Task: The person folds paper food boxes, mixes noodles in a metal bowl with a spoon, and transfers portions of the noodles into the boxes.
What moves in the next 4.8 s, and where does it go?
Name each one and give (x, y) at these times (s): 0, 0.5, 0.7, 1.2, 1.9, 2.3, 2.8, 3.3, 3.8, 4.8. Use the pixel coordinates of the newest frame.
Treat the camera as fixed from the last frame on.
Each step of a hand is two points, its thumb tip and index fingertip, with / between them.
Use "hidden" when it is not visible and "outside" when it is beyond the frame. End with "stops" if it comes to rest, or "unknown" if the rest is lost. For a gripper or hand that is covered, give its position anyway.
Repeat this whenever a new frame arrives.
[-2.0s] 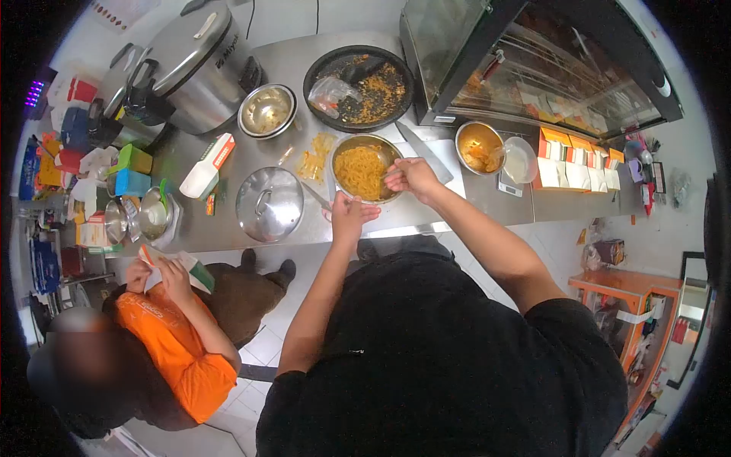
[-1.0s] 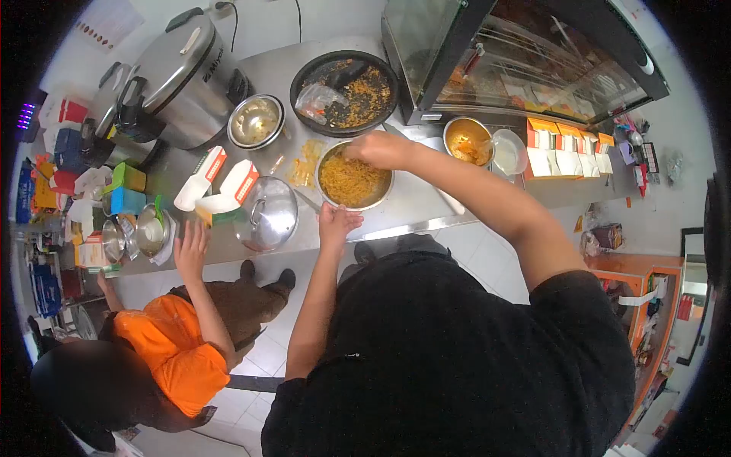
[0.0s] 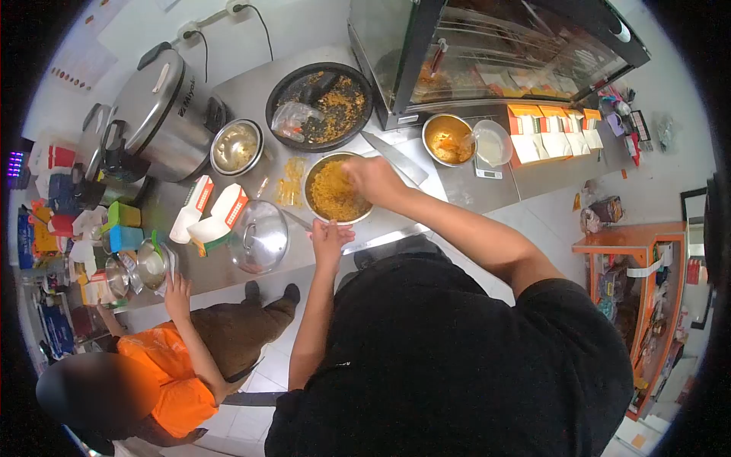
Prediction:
metal bowl of noodles: (339, 189) (340, 191) (338, 190) (340, 187) (343, 187) (343, 186) (347, 181) (344, 185) (419, 166) (540, 137)
metal spoon: (345, 179) (327, 174) (352, 169) (363, 185) (358, 194) (371, 174) (361, 180) (365, 175) (455, 139) (580, 109)
left hand: (333, 219)/(331, 224) (330, 219)/(329, 225) (331, 215)/(328, 221) (335, 210)/(330, 216) (331, 205)/(328, 214) (325, 206)/(324, 212) (334, 199)/(333, 200) (321, 207)/(321, 206) (387, 174)/(388, 176) (528, 144)/(529, 146)
right hand: (347, 169)/(352, 171) (333, 175)/(335, 172) (351, 164)/(357, 168) (377, 190)/(378, 191) (363, 195)/(367, 196) (382, 182)/(386, 182) (367, 177)/(375, 178) (375, 174)/(377, 176) (471, 141)/(471, 143) (587, 108)/(586, 110)

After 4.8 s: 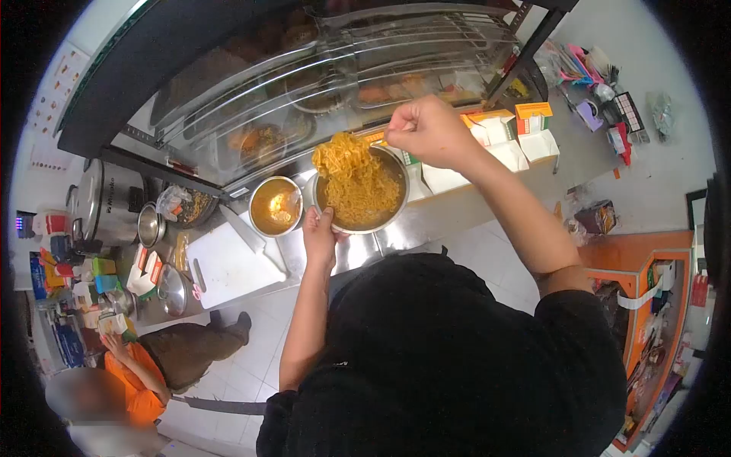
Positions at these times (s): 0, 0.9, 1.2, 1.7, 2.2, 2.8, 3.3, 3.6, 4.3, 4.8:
metal bowl of noodles: (360, 190) (363, 196) (368, 189) (367, 188) (353, 196) (349, 202) (348, 207) (349, 209) (355, 213) (356, 213)
metal spoon: (371, 144) (413, 138) (403, 127) (411, 75) (433, 57) (435, 136) (415, 177) (411, 178) (419, 175) (426, 169)
left hand: (329, 208)/(332, 210) (334, 212)/(335, 215) (340, 207)/(339, 211) (339, 209)/(337, 213) (326, 217)/(322, 222) (321, 217)/(320, 217) (321, 222)/(321, 224) (321, 225)/(322, 225) (325, 226)/(323, 235) (326, 227)/(324, 236)
right hand: (390, 134)/(398, 137) (431, 136)/(432, 137) (422, 124)/(423, 127) (434, 72)/(438, 81) (457, 53)/(463, 70) (449, 127)/(453, 128) (427, 171)/(431, 170) (423, 179)/(421, 177) (431, 171)/(433, 172) (437, 167)/(441, 165)

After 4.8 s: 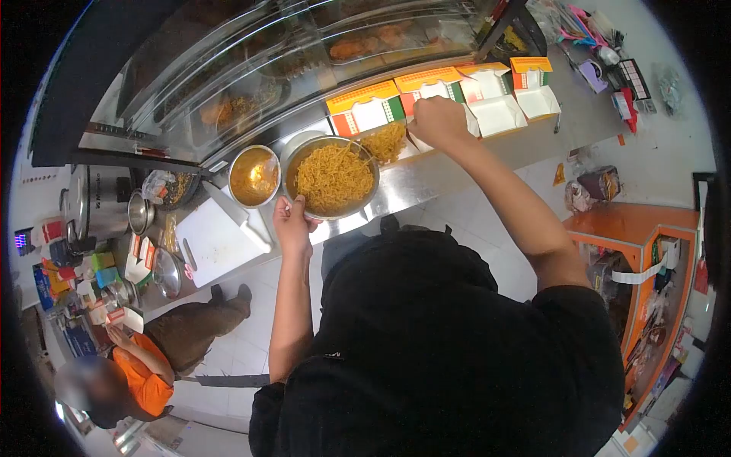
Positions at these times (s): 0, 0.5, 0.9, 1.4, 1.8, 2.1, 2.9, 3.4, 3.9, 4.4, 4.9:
metal bowl of noodles: (331, 177) (331, 177) (331, 180) (333, 178) (342, 172) (343, 174) (342, 177) (342, 182) stops
metal spoon: (407, 125) (413, 115) (417, 107) (423, 91) (388, 105) (356, 154) (384, 147) (396, 139) (366, 179) (398, 143) (388, 145)
left hand: (300, 194)/(298, 204) (300, 195)/(297, 202) (298, 197)/(296, 207) (301, 195)/(298, 205) (311, 187)/(311, 194) (319, 188)/(316, 195) (314, 192)/(312, 198) (312, 195)/(312, 195) (314, 189)/(313, 192) stops
right hand: (420, 121)/(424, 119) (427, 113)/(432, 113) (432, 106)/(440, 106) (442, 92)/(450, 90) (399, 108)/(408, 102) (370, 159)/(370, 155) (415, 148)/(408, 142) (426, 145)/(413, 137) (394, 182)/(387, 177) (424, 150)/(416, 144) (421, 151)/(408, 146)

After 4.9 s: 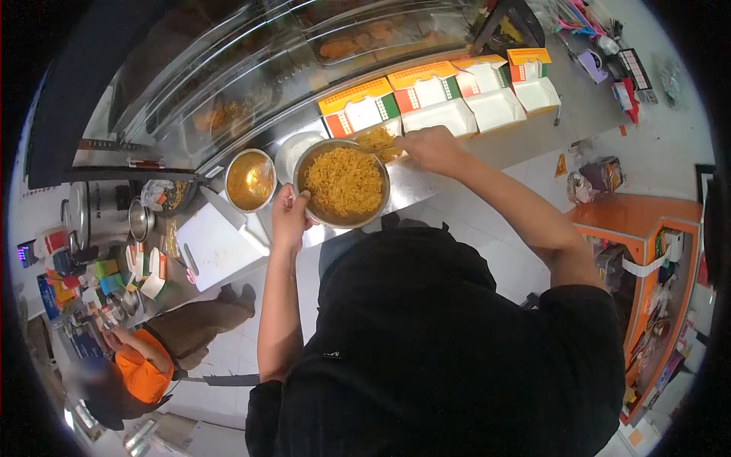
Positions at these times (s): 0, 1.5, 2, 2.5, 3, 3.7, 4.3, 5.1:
metal bowl of noodles: (342, 183) (328, 190) (306, 216) (317, 205) (406, 138) (416, 122) (420, 126) (427, 126)
metal spoon: (383, 145) (392, 141) (369, 159) (369, 154) (420, 135) (468, 93) (468, 97) (439, 113)
orange and white paper food box: (364, 121) (364, 121) (358, 131) (352, 112) stops
left hand: (306, 190)/(305, 196) (292, 204)/(292, 206) (278, 241)/(277, 244) (291, 228)/(289, 235) (381, 158)/(379, 170) (401, 148)/(403, 155) (413, 150)/(415, 158) (419, 153)/(421, 164)
right hand: (416, 150)/(402, 145) (417, 144)/(416, 142) (390, 158)/(393, 161) (403, 154)/(407, 157) (431, 135)/(433, 137) (478, 85)/(482, 94) (484, 98)/(483, 98) (454, 106)/(450, 112)

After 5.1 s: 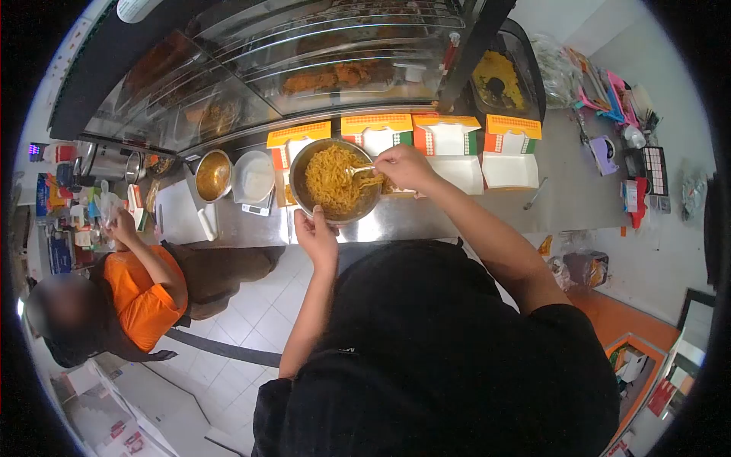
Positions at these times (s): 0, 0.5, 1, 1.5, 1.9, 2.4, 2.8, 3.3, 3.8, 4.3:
metal bowl of noodles: (336, 182) (321, 188) (328, 185) (331, 181) (322, 185) (325, 184) stops
metal spoon: (361, 170) (403, 160) (385, 169) (366, 174) (387, 164) (401, 166) (373, 180) (362, 186) (381, 179) (379, 177)
left hand: (317, 206)/(317, 215) (304, 213)/(303, 222) (312, 207)/(311, 222) (316, 204)/(315, 216) (305, 208)/(305, 214) (308, 204)/(306, 217) (316, 207)/(313, 220) stops
right hand: (377, 167)/(377, 171) (421, 160)/(423, 164) (401, 174)/(405, 176) (381, 170)/(384, 176) (401, 161)/(401, 166) (417, 166)/(424, 165) (393, 194)/(392, 193) (380, 197)/(380, 196) (399, 187)/(397, 181) (399, 194)/(398, 191)

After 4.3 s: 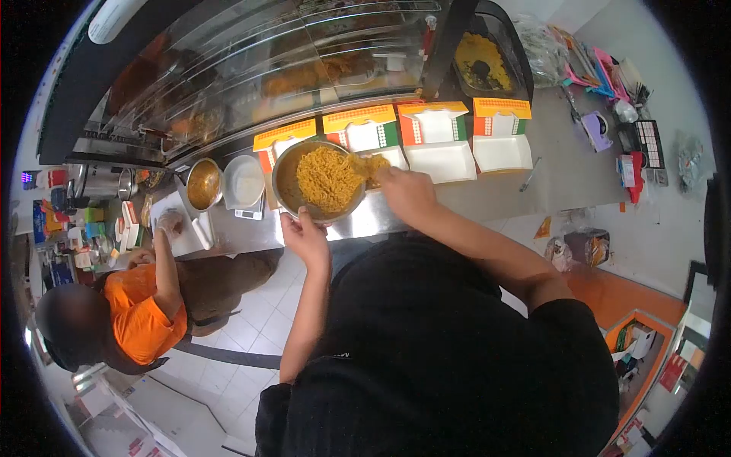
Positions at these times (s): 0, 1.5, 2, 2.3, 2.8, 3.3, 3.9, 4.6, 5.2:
metal bowl of noodles: (319, 182) (316, 192) (316, 192) (322, 193) (323, 192) (321, 196) stops
metal spoon: (367, 170) (360, 173) (359, 178) (361, 174) (352, 189) (367, 167) (368, 168) (377, 168) (377, 173)
left hand: (303, 206)/(303, 215) (297, 216)/(297, 230) stops
right hand: (389, 185)/(388, 182) (390, 172)/(391, 170) (388, 177)/(389, 176) (392, 172)/(391, 171) (375, 193)/(374, 191) (392, 169)/(394, 168) (393, 170)/(393, 167) (399, 170)/(401, 167) (400, 177)/(403, 176)

